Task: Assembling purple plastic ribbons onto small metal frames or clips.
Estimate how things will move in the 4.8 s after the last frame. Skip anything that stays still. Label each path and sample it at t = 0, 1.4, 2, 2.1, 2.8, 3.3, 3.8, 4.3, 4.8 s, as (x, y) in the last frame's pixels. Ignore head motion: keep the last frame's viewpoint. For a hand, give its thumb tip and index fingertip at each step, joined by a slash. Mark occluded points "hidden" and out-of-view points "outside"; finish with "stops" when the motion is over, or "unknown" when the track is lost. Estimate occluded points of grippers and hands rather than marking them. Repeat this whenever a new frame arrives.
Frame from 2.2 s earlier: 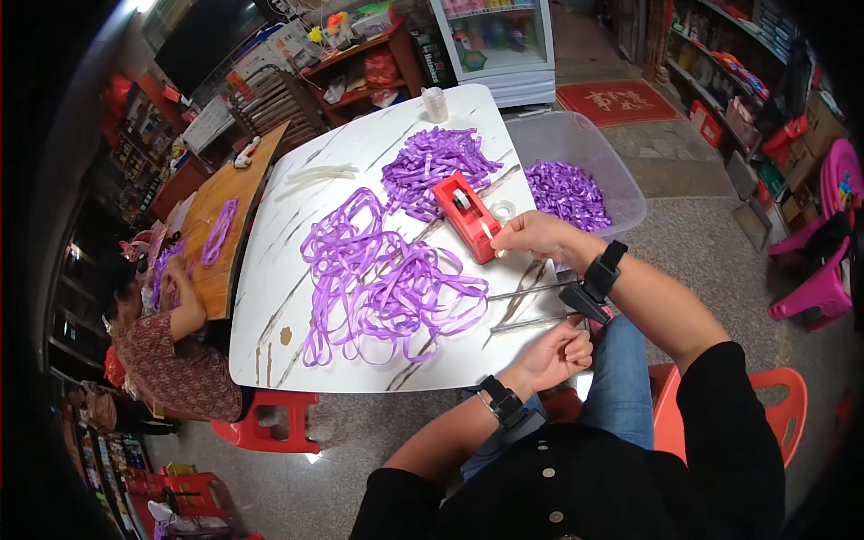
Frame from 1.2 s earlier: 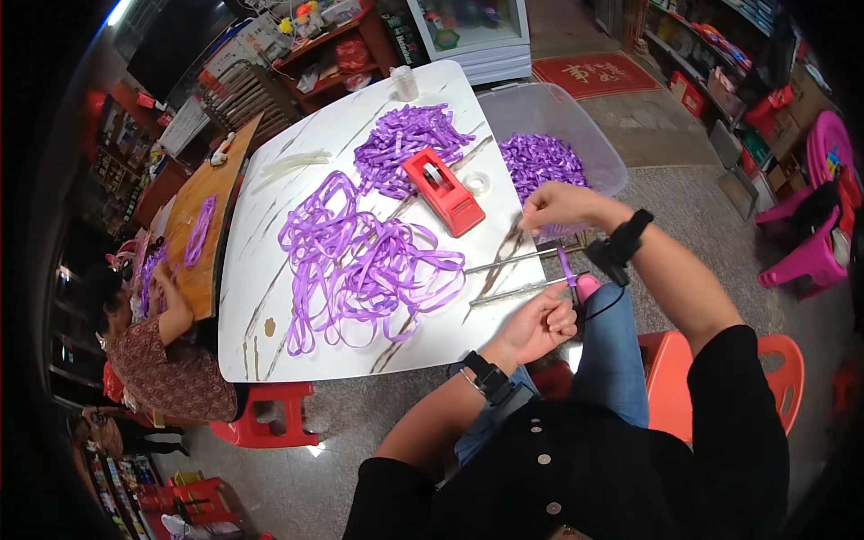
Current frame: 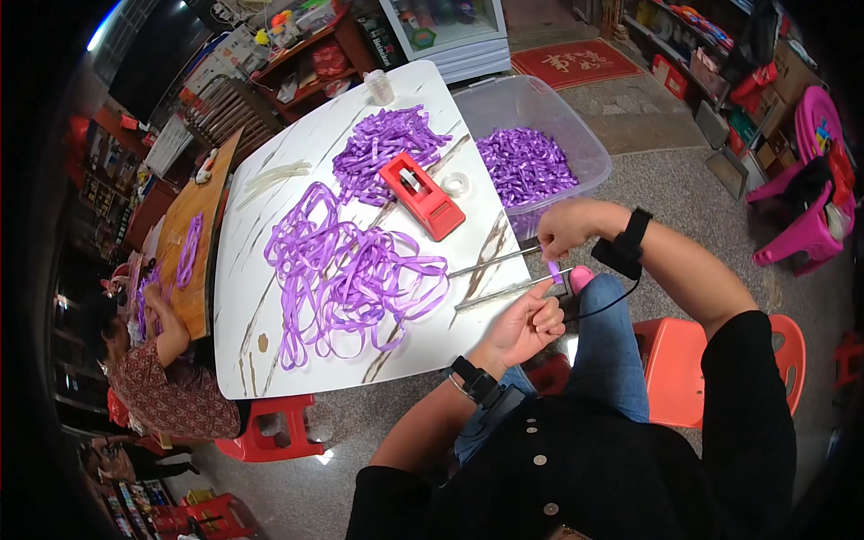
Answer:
right hand: (548, 263)/(559, 258) (540, 268)/(525, 273) (551, 261)/(553, 268) (554, 256)/(553, 267) (553, 257)/(552, 267) (544, 267)/(549, 277) (530, 270)/(525, 279) (569, 241)/(564, 262) (554, 258)/(564, 262)

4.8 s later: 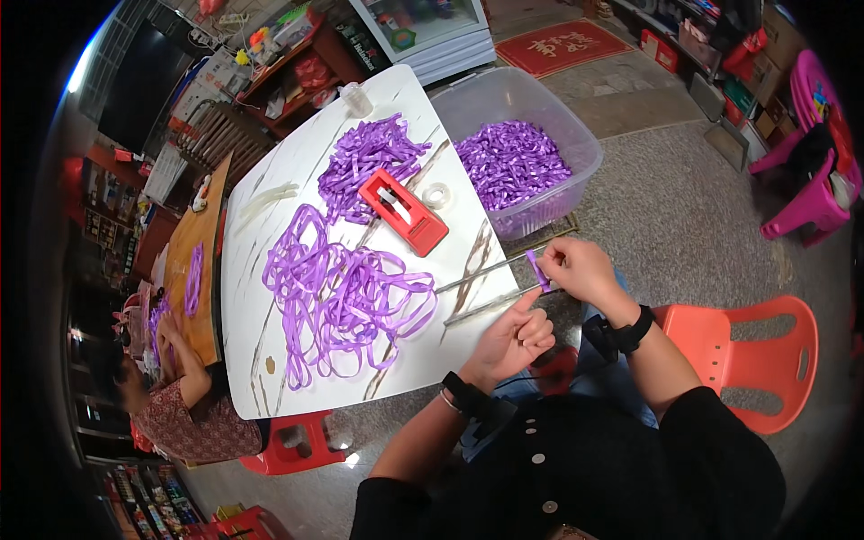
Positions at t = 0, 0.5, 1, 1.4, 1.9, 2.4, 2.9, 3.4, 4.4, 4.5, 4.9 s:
purple ribbon wound into a small bundle: (537, 271) (538, 272) (538, 272) (537, 273) (600, 250) (563, 310) (385, 279) hidden hidden hidden hidden
long purple ribbon loop: hidden hidden hidden hidden hidden hidden hidden hidden (313, 242) (286, 218) (265, 205)
left hand: (530, 315)/(546, 286) (530, 314)/(548, 287) (529, 314)/(549, 288) (525, 310)/(551, 288) (529, 300)/(561, 292) (545, 311)/(554, 296) (387, 281)/(391, 272) (345, 197)/(348, 202) (297, 229)/(295, 226) (251, 206)/(250, 201) (221, 186)/(229, 170)
right hand: (543, 263)/(554, 265) (542, 266)/(541, 274) (532, 275)/(525, 283) (535, 257)/(522, 267) (594, 237)/(582, 243) (557, 300)/(527, 286) (479, 320)/(466, 316) (468, 337)/(465, 326) stops

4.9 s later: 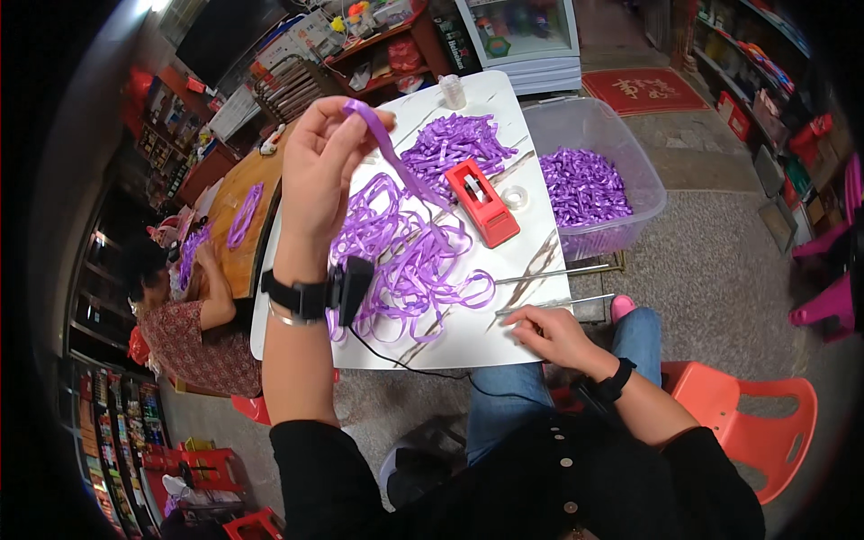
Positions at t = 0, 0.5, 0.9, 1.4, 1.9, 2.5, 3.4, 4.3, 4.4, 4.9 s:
long purple ribbon loop: (387, 148) (574, 311) (574, 315) (569, 306) (600, 323) (622, 318) (631, 318) (640, 252) (648, 249) (618, 287)
left hand: (352, 117)/(361, 107) (560, 334)/(565, 305) (559, 357)/(571, 312) (536, 307)/(532, 295) (580, 326)/(593, 326) (608, 318)/(609, 334) (612, 325)/(614, 336) (636, 268)/(641, 264) (644, 262)/(649, 259) (617, 220)/(636, 231)
right hand: (518, 332)/(511, 324) (600, 297)/(571, 309) (613, 312)/(599, 323) (614, 317)/(604, 324) (623, 318)/(616, 323) (642, 314)/(635, 319) (645, 308)/(635, 325) (626, 295)/(618, 275) (621, 291)/(608, 278) (616, 349)/(611, 344)

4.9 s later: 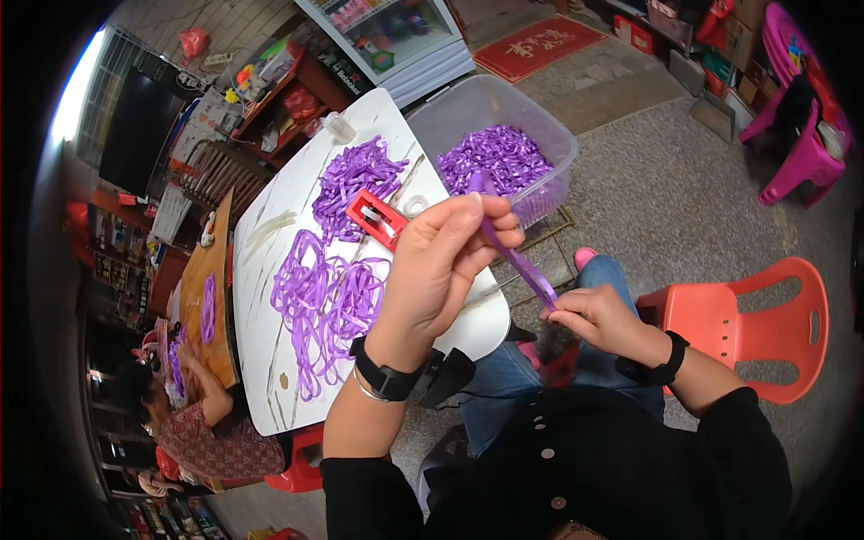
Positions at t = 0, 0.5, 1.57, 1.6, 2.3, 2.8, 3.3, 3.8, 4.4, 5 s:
long purple ribbon loop: (520, 262) (495, 288) (508, 323) (511, 322) (580, 262) (516, 250) (525, 264) (527, 276) (537, 311) (543, 315)
left hand: (466, 206)/(498, 205) (386, 274)/(410, 302) (495, 322)/(498, 341) (498, 324)/(499, 342) (492, 248)/(494, 243) (498, 244)/(502, 242) (502, 244)/(501, 244) (510, 244)/(502, 248) (504, 237)/(499, 239) (505, 235)/(499, 240)
right hand: (557, 318)/(551, 314) (575, 294)/(573, 288) (521, 314)/(516, 320) (522, 315)/(519, 323) (569, 235)/(565, 244) (524, 259)/(519, 261) (521, 261)/(516, 264) (541, 299)/(537, 306) (565, 371)/(559, 381) (577, 391)/(572, 403)

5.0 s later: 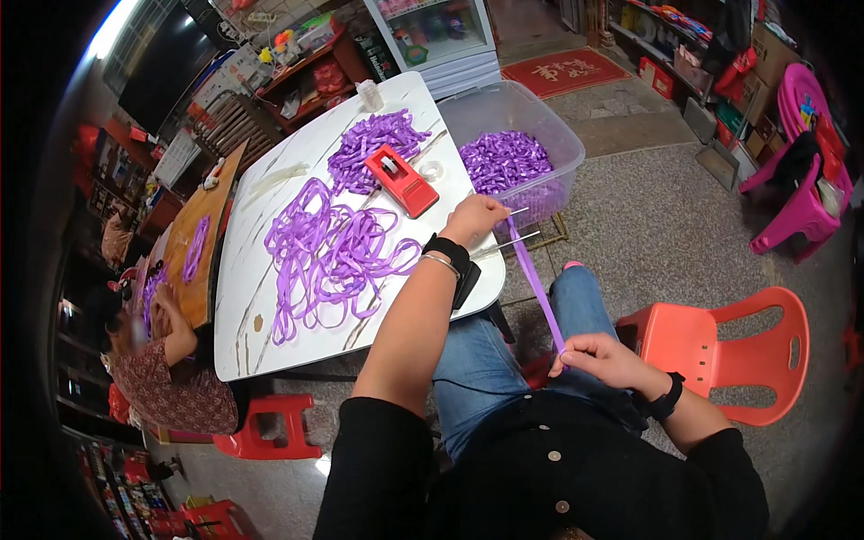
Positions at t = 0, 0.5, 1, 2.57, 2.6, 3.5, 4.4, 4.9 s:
long purple ribbon loop: (536, 286) (544, 301) (546, 301) (506, 162) (502, 162) (524, 252) (531, 272) (522, 242)
right hand: (566, 356)/(558, 372) (574, 400)/(572, 396) (577, 403)/(570, 395) (496, 87)/(477, 97) (489, 89)/(471, 99) (522, 237)/(524, 248) (558, 326)/(545, 334) (550, 244)/(535, 249)

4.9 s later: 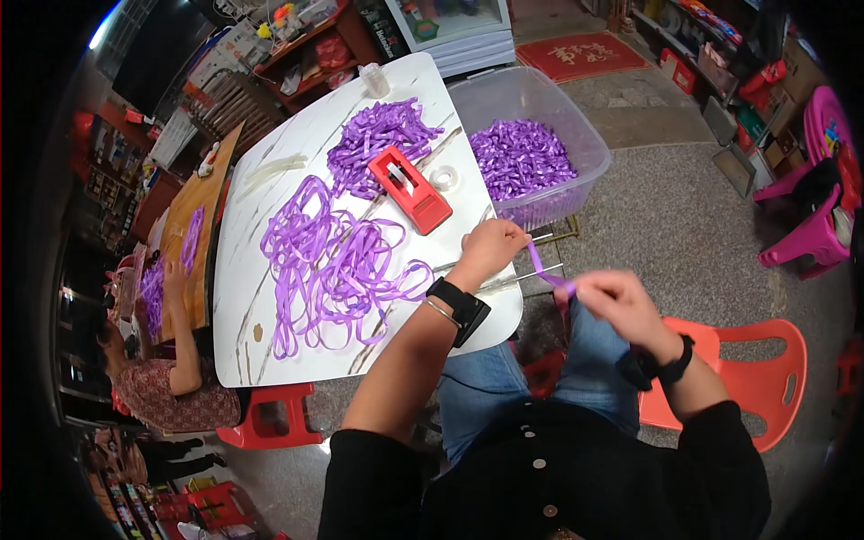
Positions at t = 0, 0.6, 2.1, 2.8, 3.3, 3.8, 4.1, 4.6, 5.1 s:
long purple ribbon loop: (543, 271) (530, 236) (535, 258) (541, 255) (541, 252) (542, 259) (538, 263) (541, 263) (535, 257)
left hand: (526, 242)/(518, 242) (518, 231)/(512, 238) (529, 242)/(520, 248) (535, 281)/(549, 305) (519, 262)/(551, 282) (533, 273)/(537, 289) (535, 286)/(535, 293) (541, 291)/(546, 284) (540, 298)/(542, 286)
right hand: (577, 291)/(559, 292) (522, 197)/(512, 203) (539, 277)/(538, 277) (546, 274)/(547, 280) (549, 266)/(549, 274) (560, 268)/(565, 283) (533, 257)/(531, 263) outside (399, 166)/(399, 168)

